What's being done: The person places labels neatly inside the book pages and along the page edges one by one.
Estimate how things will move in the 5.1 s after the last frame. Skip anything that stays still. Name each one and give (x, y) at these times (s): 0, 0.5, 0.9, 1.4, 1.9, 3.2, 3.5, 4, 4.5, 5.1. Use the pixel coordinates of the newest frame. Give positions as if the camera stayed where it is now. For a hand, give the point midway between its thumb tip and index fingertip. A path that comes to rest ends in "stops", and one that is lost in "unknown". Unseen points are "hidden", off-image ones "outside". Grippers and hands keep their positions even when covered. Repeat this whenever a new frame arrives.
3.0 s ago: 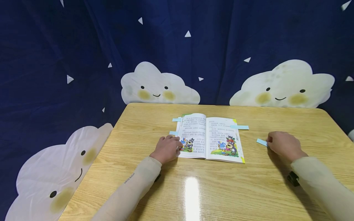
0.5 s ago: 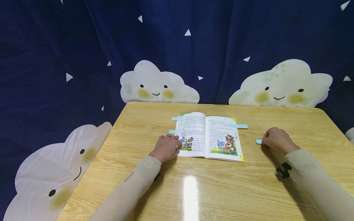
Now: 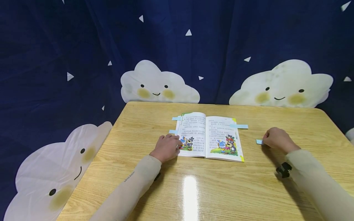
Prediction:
light blue sticky label: (259, 142) (260, 141) (261, 141) (261, 140) (261, 139) (231, 132) (231, 133) stops

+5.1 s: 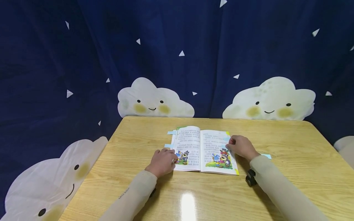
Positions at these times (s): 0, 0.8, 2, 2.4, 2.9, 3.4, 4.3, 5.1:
light blue sticky label: (223, 147) (226, 150) (231, 147) stops
right hand: (229, 146) (227, 149) (262, 145) (261, 151) (260, 154) stops

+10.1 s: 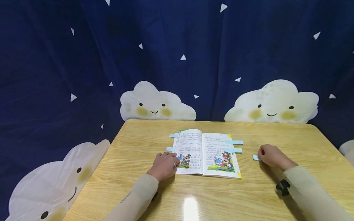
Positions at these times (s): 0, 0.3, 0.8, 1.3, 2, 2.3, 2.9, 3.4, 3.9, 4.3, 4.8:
light blue sticky label: (256, 157) (256, 157) (256, 158) (235, 160) (230, 162) (229, 163) (229, 163) (230, 164) (230, 164) (231, 164) hidden
right hand: (261, 156) (261, 155) (260, 156) (239, 160) (233, 161) (233, 162) (233, 161) (232, 165) (234, 164) (236, 164) (224, 162)

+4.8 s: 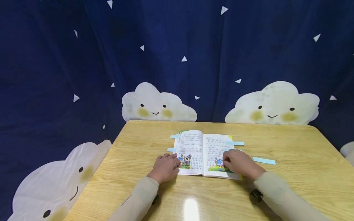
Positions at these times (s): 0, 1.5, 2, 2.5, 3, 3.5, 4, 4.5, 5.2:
colorful children's storybook: (205, 155) (205, 153) (206, 152) (210, 151) (216, 151) (215, 149) (219, 149) (215, 154) (212, 154)
left hand: (181, 166) (172, 167) (177, 160) (194, 156) (211, 151) (214, 155) (211, 166) (204, 171) (204, 164)
right hand: (225, 163) (200, 153) (200, 152) (203, 146) (209, 143) (214, 141) (230, 148) (229, 157) (222, 163)

